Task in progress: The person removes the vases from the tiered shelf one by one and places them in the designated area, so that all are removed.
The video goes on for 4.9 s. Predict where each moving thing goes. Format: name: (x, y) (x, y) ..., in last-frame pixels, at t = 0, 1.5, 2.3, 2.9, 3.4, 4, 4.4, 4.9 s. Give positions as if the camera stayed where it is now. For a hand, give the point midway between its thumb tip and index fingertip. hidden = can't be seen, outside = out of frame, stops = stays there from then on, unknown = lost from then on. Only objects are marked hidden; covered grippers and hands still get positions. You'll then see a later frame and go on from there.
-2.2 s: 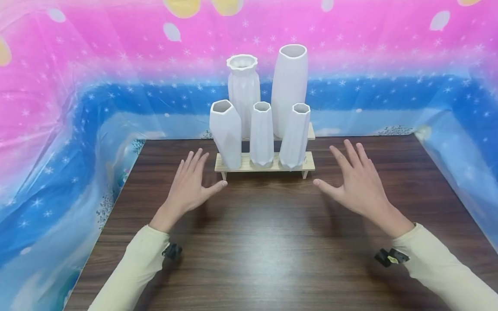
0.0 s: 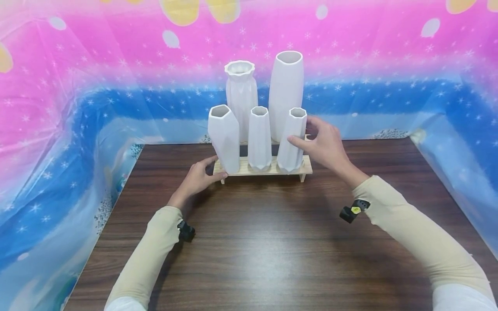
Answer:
slim white ribbed vase: (293, 140) (346, 142) (378, 131) (393, 130) (396, 127) (399, 128) stops
right hand: (286, 130) (341, 131) (373, 120) (387, 119) (390, 115) (394, 115) stops

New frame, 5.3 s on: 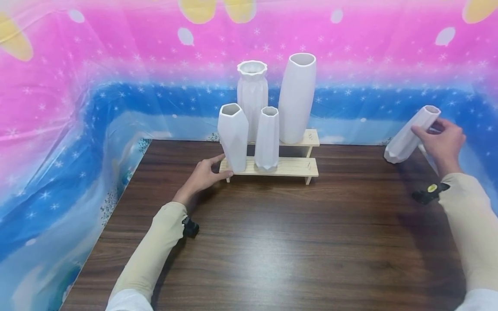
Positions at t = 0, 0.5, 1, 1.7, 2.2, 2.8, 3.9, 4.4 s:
right hand: (408, 123) (420, 122) (397, 130) (333, 132) (298, 137) (271, 137) (264, 137) (269, 136)

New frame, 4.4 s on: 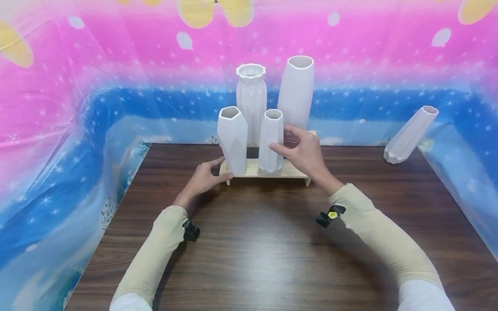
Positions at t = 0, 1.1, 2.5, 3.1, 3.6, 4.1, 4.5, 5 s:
slim white ribbed vase: (272, 143) (315, 144) (371, 130) (375, 130) (377, 131) (379, 135) stops
right hand: (268, 138) (313, 138) (365, 126) (369, 125) (371, 125) (372, 129) (374, 130) (375, 132)

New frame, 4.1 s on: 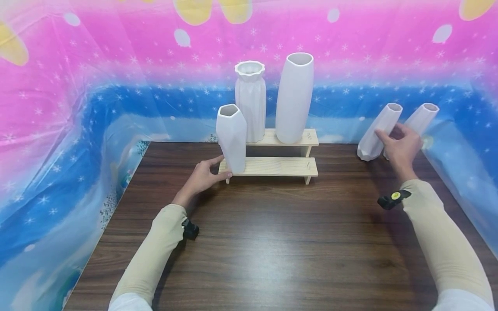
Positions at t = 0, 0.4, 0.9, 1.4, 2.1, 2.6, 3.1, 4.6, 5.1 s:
right hand: (372, 127) (374, 127) (375, 130) (368, 135) (327, 132) (289, 134) (255, 135) (229, 137) (230, 137)

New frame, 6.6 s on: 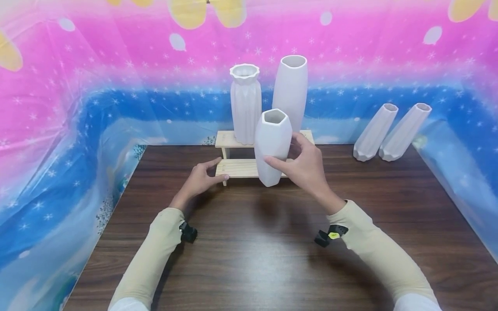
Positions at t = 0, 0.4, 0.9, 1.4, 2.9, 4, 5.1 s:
white faceted vase with pentagonal mouth: (272, 147) (296, 145) (324, 138) (342, 131) (345, 128) (345, 130) (345, 133)
right hand: (268, 146) (290, 145) (317, 139) (333, 131) (338, 127) (339, 129) (343, 129)

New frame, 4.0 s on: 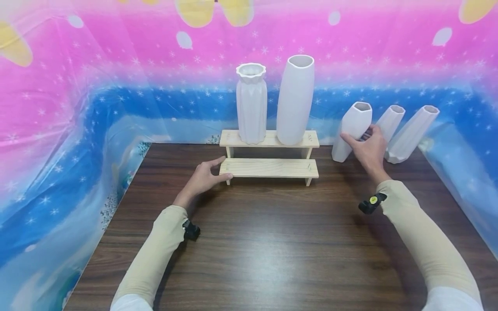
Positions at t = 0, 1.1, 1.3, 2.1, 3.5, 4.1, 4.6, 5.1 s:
tall smooth white vase: (296, 100) (296, 100) (296, 100) (296, 100) (295, 100) (303, 99) (317, 106) (337, 115)
right hand: (344, 130) (349, 130) (345, 125) (311, 105) (292, 101) (299, 101) (311, 107) (331, 116)

